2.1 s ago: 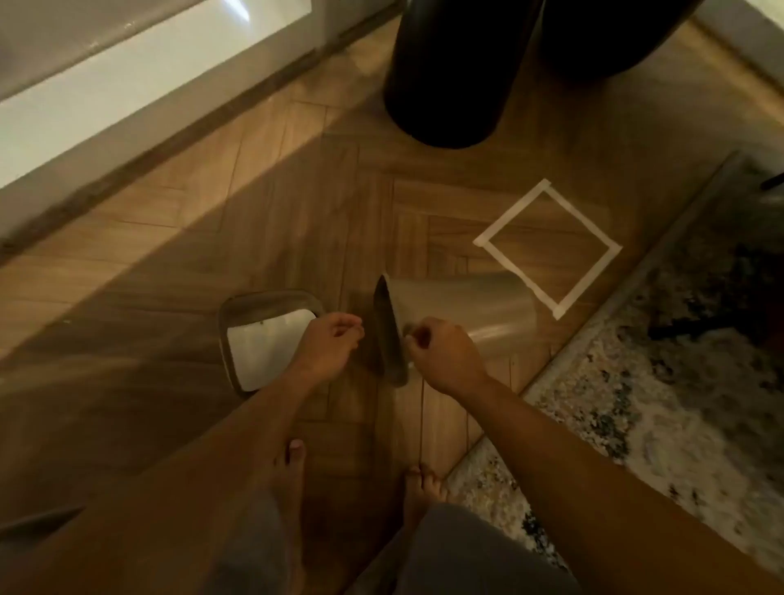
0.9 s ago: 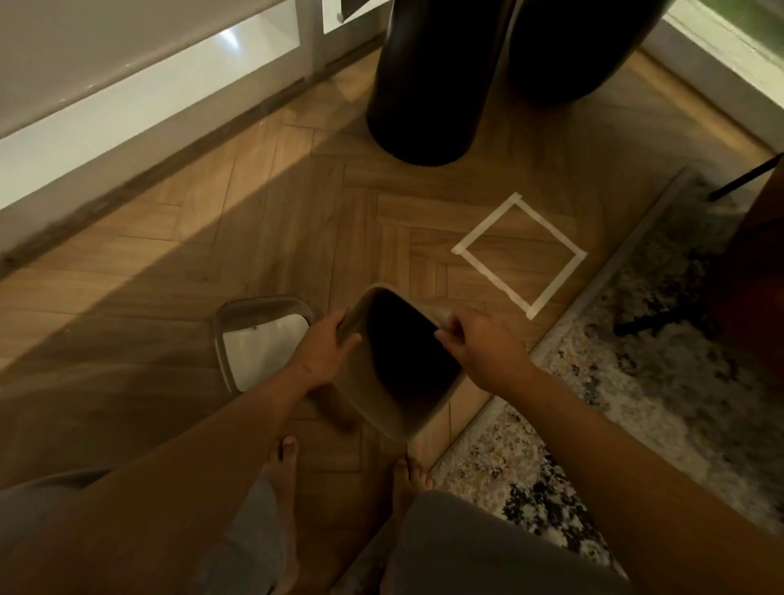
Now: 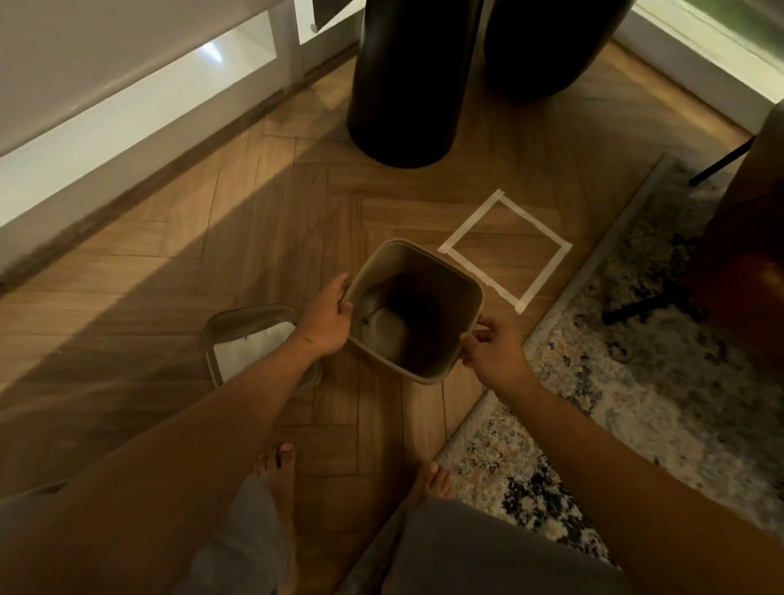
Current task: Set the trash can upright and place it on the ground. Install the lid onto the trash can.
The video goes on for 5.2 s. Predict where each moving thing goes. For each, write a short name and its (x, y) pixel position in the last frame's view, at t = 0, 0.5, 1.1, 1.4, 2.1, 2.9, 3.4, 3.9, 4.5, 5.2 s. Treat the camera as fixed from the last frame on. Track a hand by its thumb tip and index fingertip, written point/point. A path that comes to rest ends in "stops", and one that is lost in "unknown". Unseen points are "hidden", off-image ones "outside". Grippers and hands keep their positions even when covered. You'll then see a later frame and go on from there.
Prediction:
beige plastic trash can body: (412, 312) (418, 318) (431, 315) (435, 313) (425, 325) stops
trash can lid with white swing flap: (254, 347) (254, 347) (254, 347) (254, 347) (254, 347) (255, 354) (258, 344) (268, 332) (333, 321) (441, 283)
left hand: (349, 300)/(348, 272) (384, 327)/(365, 280) (399, 353)/(386, 278) (404, 349)/(391, 273) (260, 332)/(242, 312) (218, 365)/(212, 348) (227, 351)/(230, 333) (247, 311)/(249, 310) (281, 288)/(280, 271) (403, 262)/(382, 245)
right hand: (464, 335)/(470, 319) (446, 360)/(486, 313) (426, 382)/(459, 345) (428, 379)/(463, 346) (297, 332)/(323, 286) (292, 383)/(311, 349) (272, 387)/(282, 357) (281, 357)/(269, 350) (399, 307)/(379, 304) (516, 285)/(501, 288)

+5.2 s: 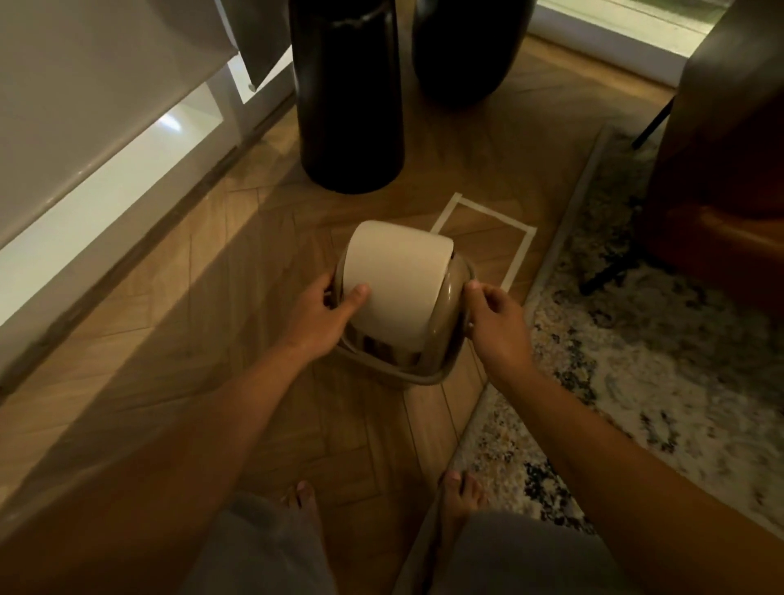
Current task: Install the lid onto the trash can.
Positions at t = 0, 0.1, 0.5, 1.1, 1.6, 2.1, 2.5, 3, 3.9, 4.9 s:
beige plastic trash can body: (402, 353) (402, 353) (402, 353) (402, 353) (402, 353) (400, 351) (405, 361) (407, 405) (409, 415) (408, 401)
trash can lid with white swing flap: (402, 294) (409, 286) (421, 305) (418, 310) (413, 313) (413, 316) (413, 334) (417, 388) (422, 396) (429, 381)
left hand: (364, 283)/(346, 271) (371, 281)/(354, 267) (374, 299)/(361, 274) (372, 307)/(366, 278) (343, 312)/(338, 297) (345, 341)/(345, 333) (348, 355)/(351, 322) (387, 351)/(380, 329) (370, 380)/(375, 379) (359, 379)/(366, 374)
right hand: (472, 280)/(460, 286) (471, 280)/(460, 275) (455, 312)/(476, 284) (453, 315)/(470, 291) (464, 347)/(465, 345) (450, 380)/(447, 380) (471, 372)/(464, 363) (461, 322)/(455, 316) (378, 337)/(380, 336) (410, 308)/(416, 312)

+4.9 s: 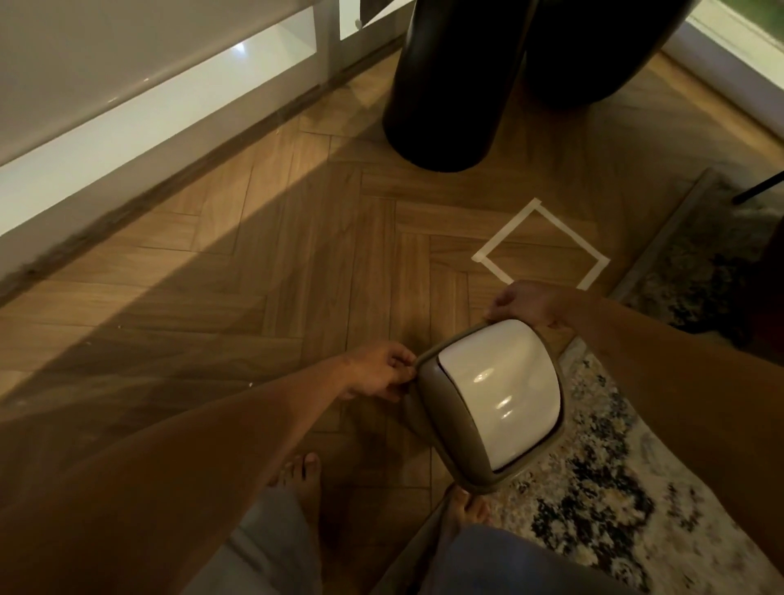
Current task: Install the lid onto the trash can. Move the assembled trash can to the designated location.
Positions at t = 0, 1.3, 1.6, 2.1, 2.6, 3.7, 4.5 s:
beige plastic trash can body: (463, 415) (501, 377) (501, 374) (506, 369) (503, 372) (525, 333) (564, 284)
trash can lid with white swing flap: (492, 400) (516, 327) (516, 333) (521, 331) (518, 332) (544, 295) (603, 235)
left hand: (411, 374)/(420, 370) (458, 358)/(457, 294) (459, 367)/(459, 292) (457, 365)/(467, 291) (470, 373)/(461, 294) (491, 331)/(492, 268) (548, 268)/(548, 214)
right hand: (482, 314)/(486, 320) (547, 329)/(568, 307) (503, 385)/(572, 329) (499, 408)/(571, 349) (483, 404)/(560, 360) (521, 355)/(596, 335) (577, 289)/(644, 275)

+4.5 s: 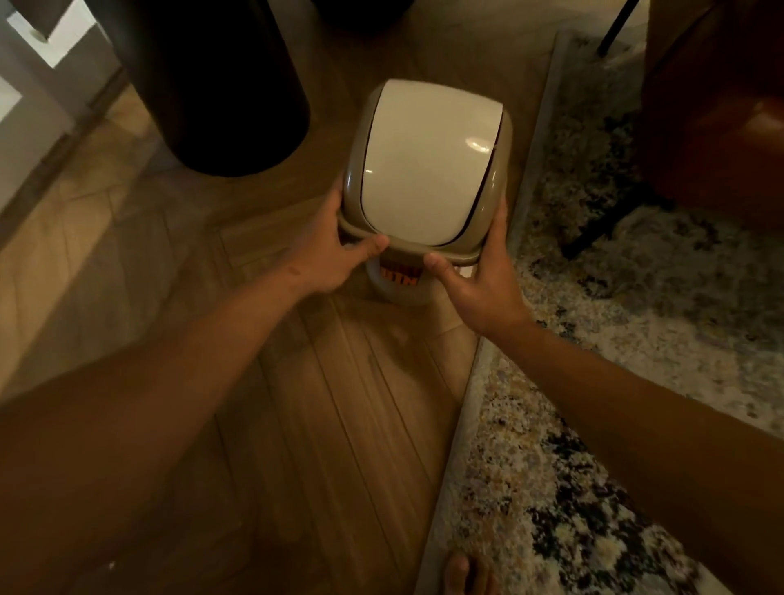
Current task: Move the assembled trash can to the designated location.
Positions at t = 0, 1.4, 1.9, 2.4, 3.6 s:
beige plastic trash can body: (410, 255) (443, 162) (446, 156) (445, 156) (433, 183)
trash can lid with white swing flap: (428, 167) (465, 57) (466, 51) (464, 53) (452, 84)
left hand: (385, 242)/(353, 170) (427, 124)/(403, 63) (425, 95)/(379, 66) (398, 112)/(381, 85) (382, 145)/(367, 109)
right hand: (432, 252)/(505, 193) (461, 133)/(527, 80) (472, 107)/(524, 83) (499, 124)/(513, 112) (490, 164)/(504, 140)

